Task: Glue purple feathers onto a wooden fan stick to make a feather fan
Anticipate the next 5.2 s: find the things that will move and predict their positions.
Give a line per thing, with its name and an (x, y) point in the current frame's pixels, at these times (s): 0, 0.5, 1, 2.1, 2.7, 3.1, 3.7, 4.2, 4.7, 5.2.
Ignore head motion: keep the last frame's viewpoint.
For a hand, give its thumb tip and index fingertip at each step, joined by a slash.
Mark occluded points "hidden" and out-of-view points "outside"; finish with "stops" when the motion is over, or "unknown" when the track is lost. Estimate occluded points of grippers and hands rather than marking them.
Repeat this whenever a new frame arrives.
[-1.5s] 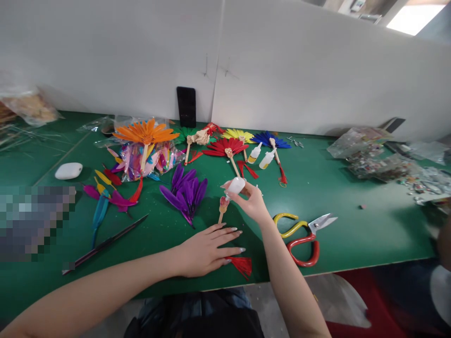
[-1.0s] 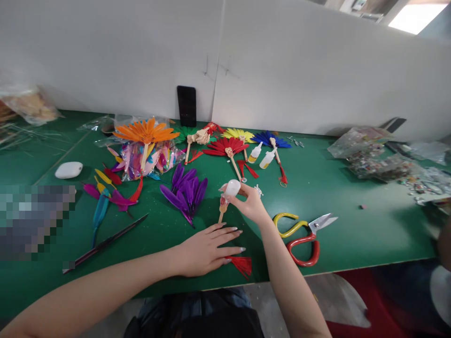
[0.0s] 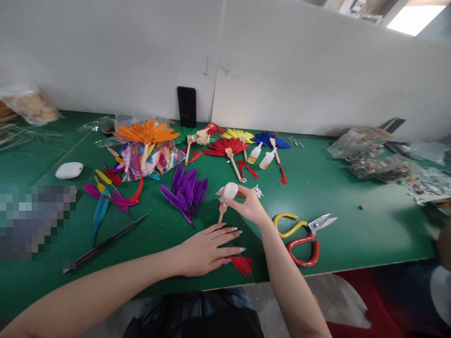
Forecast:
small white glue bottle: (229, 192) (228, 193) (229, 194) (226, 195) (255, 178) (255, 179) (232, 166) (217, 171) stops
left hand: (229, 262)/(244, 252) (229, 263)/(244, 251) (229, 262)/(245, 252) (229, 262)/(244, 252) (226, 254)/(242, 246) (217, 202)/(210, 177) (239, 167)/(234, 167) (225, 175)/(218, 173) (171, 188)/(164, 187) (162, 197)/(153, 204)
right hand: (222, 201)/(220, 195) (222, 202)/(219, 196) (222, 202)/(220, 197) (220, 203)/(218, 198) (256, 177)/(247, 173) (259, 177)/(252, 175) (239, 180)/(231, 180) (240, 183)/(239, 185) (228, 218)/(226, 223) (206, 267)/(201, 247)

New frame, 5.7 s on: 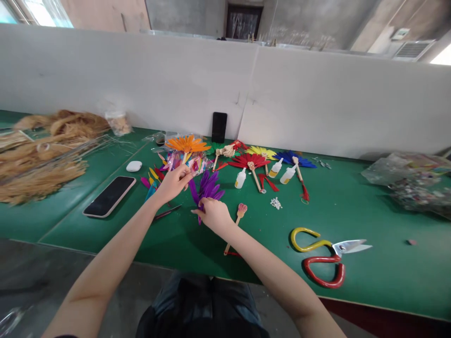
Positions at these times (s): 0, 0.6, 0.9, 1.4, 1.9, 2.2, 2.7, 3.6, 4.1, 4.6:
bunch of purple feathers: (208, 189) (211, 186) (211, 186) (213, 182) (210, 175) (207, 176) (208, 171) (239, 176) (237, 174) (213, 179)
left hand: (195, 175)/(188, 179) (204, 187)/(201, 189) (207, 181)/(198, 192) (181, 165)/(178, 178) (201, 198)/(188, 197) (194, 185)/(185, 189) (213, 180)/(203, 190) (207, 178)/(202, 192) (200, 180)/(187, 188) (208, 181)/(202, 189)
right hand: (192, 212)/(200, 207) (202, 204)/(205, 205) (201, 203)/(206, 199) (210, 199)/(206, 197) (218, 189)/(218, 182) (214, 189)/(221, 179) (210, 190)/(211, 191) (221, 181)/(219, 186) (221, 180)/(217, 188) (208, 193)/(212, 204)

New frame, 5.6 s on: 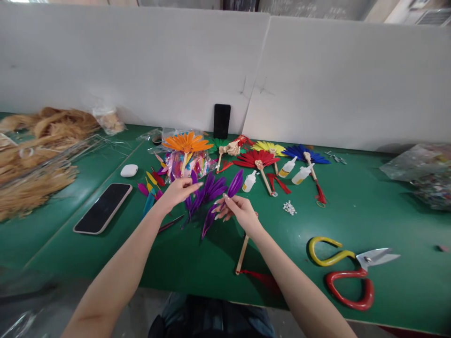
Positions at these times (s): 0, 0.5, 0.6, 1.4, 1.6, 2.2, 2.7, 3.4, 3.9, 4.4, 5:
bunch of purple feathers: (235, 184) (216, 189) stops
single purple feather: hidden hidden hidden (229, 191) (228, 190) (221, 189) (213, 191) (210, 190) (214, 192) (208, 189) (206, 186)
left hand: (202, 185)/(187, 191) (220, 197)/(212, 204) (219, 195)/(210, 203) (204, 184)/(191, 191) (204, 191)/(189, 195) (203, 189)/(187, 193) (209, 191)/(198, 197) (216, 194)/(216, 197) (214, 189)/(215, 194) (213, 188)/(215, 189) (211, 186)/(214, 188)
right hand: (225, 195)/(219, 205) (210, 212)/(213, 223) (213, 208)/(214, 221) (219, 199)/(218, 212) (218, 200)/(220, 214) (217, 204)/(226, 213) (220, 203)/(230, 211) (228, 198)/(230, 201) (223, 206)/(223, 208) (222, 208)/(223, 212) (217, 205)/(223, 205)

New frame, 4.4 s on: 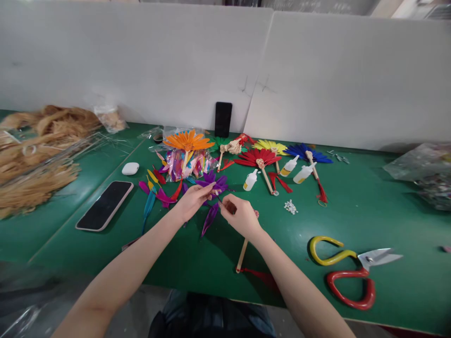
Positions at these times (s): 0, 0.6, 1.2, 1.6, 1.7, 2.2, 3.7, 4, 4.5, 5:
single purple feather: (209, 188) (207, 184) (207, 188) (198, 177) (202, 181) (206, 185) (220, 185) (218, 184) (208, 175) (212, 180)
left hand: (214, 186)/(216, 188) (212, 185)/(215, 186) (215, 188)/(215, 192) (206, 180)/(208, 181) (207, 181)/(209, 183) (212, 185)/(213, 187) (226, 186)/(224, 197) (221, 180)/(220, 191) (217, 178)/(218, 180) (217, 176)/(216, 184)
right hand: (222, 206)/(224, 211) (218, 204)/(223, 203) (223, 204)/(222, 210) (222, 205)/(221, 213) (222, 203)/(221, 209) (221, 205)/(220, 208) (233, 207)/(233, 217) (233, 212)/(236, 220) (238, 207)/(234, 204) (232, 207)/(235, 215)

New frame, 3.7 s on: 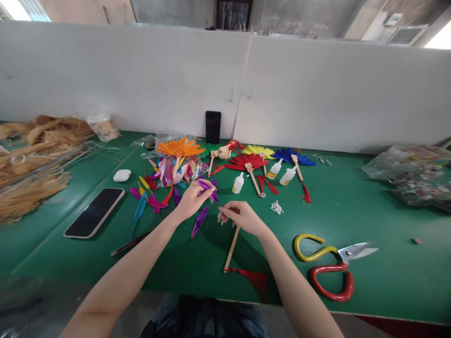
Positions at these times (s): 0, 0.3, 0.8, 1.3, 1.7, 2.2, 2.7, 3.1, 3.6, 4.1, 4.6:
single purple feather: (208, 189) (206, 188) (196, 179) (200, 183) (195, 178) (199, 181) (201, 183) (204, 185) (205, 185) (205, 185) (209, 191)
left hand: (213, 189)/(212, 199) (209, 184)/(208, 194) (205, 182)/(206, 184) (204, 180)/(204, 188) (200, 178)/(202, 181) (206, 182)/(207, 183) (205, 182)/(204, 194) (210, 185)/(206, 197) (210, 185)/(206, 196) (210, 185)/(207, 196) (217, 191)/(213, 201)
right hand: (219, 208)/(220, 218) (219, 213)/(222, 221) (223, 208)/(221, 206) (219, 209)/(222, 216) (225, 201)/(222, 205) (231, 195)/(228, 202) (231, 195)/(228, 202) (235, 192)/(234, 204) (231, 195)/(231, 207) (233, 192)/(234, 209) (222, 200)/(219, 213)

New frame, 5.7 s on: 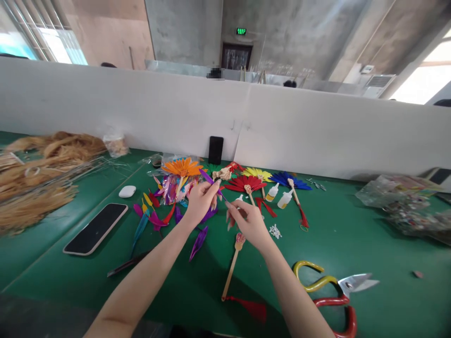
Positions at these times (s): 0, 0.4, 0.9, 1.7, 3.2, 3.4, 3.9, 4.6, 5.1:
single purple feather: (210, 180) (212, 172) (218, 172) (214, 173) (217, 173) (217, 172) (217, 171) (222, 173) (223, 176)
left hand: (221, 182)/(214, 200) (223, 175)/(216, 194) (230, 179)/(221, 198) (229, 179)/(219, 198) (228, 177)/(227, 193) (229, 178)/(227, 193) (227, 176)/(227, 189) (237, 182)/(233, 195) (234, 182)/(232, 196)
right hand: (228, 206)/(230, 219) (243, 199)/(242, 206) (228, 206)/(228, 215) (235, 197)/(229, 217) (237, 197)/(237, 221) (232, 204)/(234, 223) (236, 206)/(235, 222) (236, 198)/(230, 206) (230, 204)/(238, 214)

